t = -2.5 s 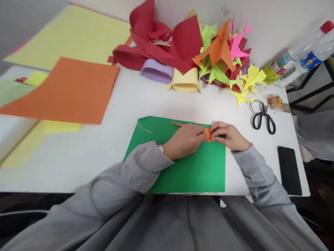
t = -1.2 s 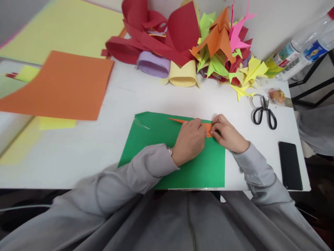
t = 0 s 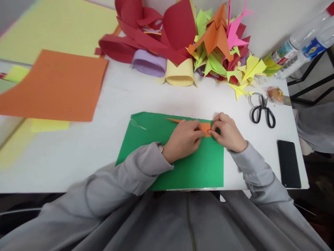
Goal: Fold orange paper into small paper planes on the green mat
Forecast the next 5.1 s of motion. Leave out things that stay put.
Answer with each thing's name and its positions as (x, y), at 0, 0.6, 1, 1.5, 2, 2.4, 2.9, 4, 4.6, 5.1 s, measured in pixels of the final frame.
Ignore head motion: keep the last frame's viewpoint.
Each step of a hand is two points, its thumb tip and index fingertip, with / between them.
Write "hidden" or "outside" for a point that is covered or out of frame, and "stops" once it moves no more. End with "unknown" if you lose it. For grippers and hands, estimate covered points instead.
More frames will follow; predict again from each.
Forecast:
left hand: (201, 135)/(203, 139) (200, 136)/(202, 140) (201, 137)/(200, 140) (200, 137)/(200, 140) (200, 137)/(204, 137) (200, 138)/(201, 138) (197, 138)/(197, 140) (198, 139)/(198, 141) (197, 128)/(200, 127) (200, 133)/(198, 128)
right hand: (209, 131)/(213, 134) (208, 133)/(211, 127) (209, 132)/(211, 127) (209, 131)/(211, 126) (211, 133)/(210, 126) (211, 133)/(210, 127) (212, 133)/(211, 127) (213, 132)/(210, 126) (207, 131)/(206, 122) (206, 133)/(204, 131)

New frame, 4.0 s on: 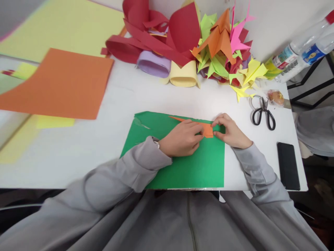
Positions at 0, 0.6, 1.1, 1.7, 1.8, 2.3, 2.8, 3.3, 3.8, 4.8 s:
orange paper plane: (205, 129) (204, 128) (203, 129) (204, 129) (204, 130) (205, 136) (202, 141) (202, 127) (199, 128) (199, 127)
left hand: (200, 139)/(199, 141) (198, 128)/(201, 128) (202, 133)/(200, 128) (200, 130)/(205, 129) (201, 131)/(205, 125) (201, 131)/(206, 137) (204, 135)/(208, 137) (195, 132)/(200, 130) (196, 133)/(194, 137) (195, 127)/(194, 130)
right hand: (214, 133)/(211, 127) (208, 131)/(208, 123) (208, 133)/(205, 131) (208, 132)/(207, 126) (210, 131)/(209, 131) (209, 133)/(204, 129) (211, 134)/(204, 132) (211, 129)/(211, 135) (202, 133)/(199, 133) (201, 131)/(200, 133)

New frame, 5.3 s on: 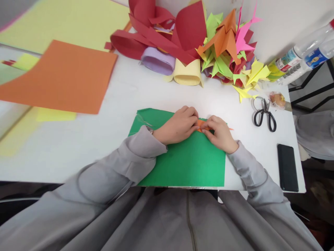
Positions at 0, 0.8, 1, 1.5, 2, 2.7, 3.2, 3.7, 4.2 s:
left hand: (198, 126)/(195, 128) (197, 125)/(195, 128) (197, 125)/(195, 128) (197, 125)/(195, 129) (195, 124)/(194, 129) (191, 125)/(199, 129) (193, 131)/(193, 136) stops

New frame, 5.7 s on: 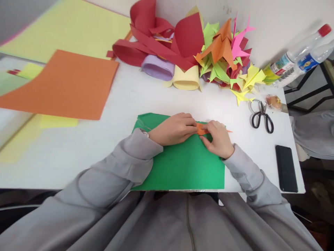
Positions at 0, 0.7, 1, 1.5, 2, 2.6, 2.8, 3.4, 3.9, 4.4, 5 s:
left hand: (196, 131)/(196, 133) (198, 133)/(193, 134) (198, 132)/(195, 133) (196, 130)/(197, 131) (198, 129)/(200, 131) (200, 132)/(204, 134) (202, 133)/(203, 134) (202, 133)/(203, 135) (202, 132)/(199, 133) (200, 129)/(196, 135) (201, 130)/(200, 134)
right hand: (201, 136)/(202, 131) (201, 134)/(202, 134) (200, 134)/(202, 135) (202, 133)/(201, 131) (205, 131)/(202, 130) (206, 134)/(204, 133) stops

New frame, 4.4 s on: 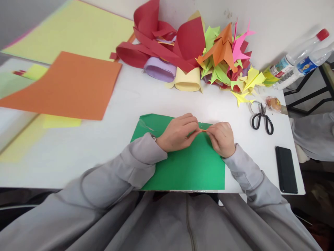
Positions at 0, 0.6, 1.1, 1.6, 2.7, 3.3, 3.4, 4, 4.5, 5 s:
orange paper plane: (204, 130) (204, 131) (204, 132) (203, 132) (215, 122) (214, 104) (215, 103) (216, 102) (219, 103) (216, 102)
left hand: (201, 130)/(197, 136) (201, 131)/(200, 135) (202, 133)/(203, 135) (204, 133)/(196, 135) (217, 133)/(217, 134) (213, 113)/(206, 111) (213, 113)/(206, 110) (212, 113)/(207, 110) (211, 113)/(209, 108) (207, 108)/(210, 106)
right hand: (209, 133)/(205, 134) (208, 134)/(204, 133) (208, 134)/(204, 135) (208, 134)/(204, 135) (224, 109)/(221, 112) (215, 107)/(217, 109) (217, 107)/(217, 109) (215, 113)/(212, 108) (215, 114)/(210, 112) (215, 114)/(213, 107)

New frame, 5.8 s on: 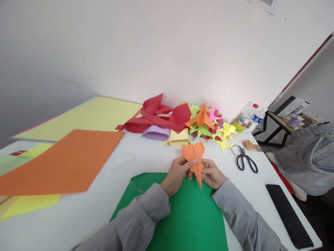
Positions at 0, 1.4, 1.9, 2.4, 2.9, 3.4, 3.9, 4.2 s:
orange paper plane: (195, 159) (192, 165) (189, 174) (188, 172) (196, 158) (197, 158) (198, 156) (201, 154)
left hand: (198, 160)/(196, 162) (178, 144)/(185, 153) (189, 159)/(190, 157) (187, 150)/(190, 154) (181, 146)/(189, 147) (188, 151)/(187, 154) (190, 153)/(187, 155) (199, 164)/(195, 164)
right hand: (200, 171)/(194, 166) (201, 175)/(193, 171) (201, 180)/(192, 174) (201, 179)/(192, 174) (202, 167)/(196, 162) (201, 168)/(196, 161) (201, 168)/(198, 160) (202, 165)/(198, 158)

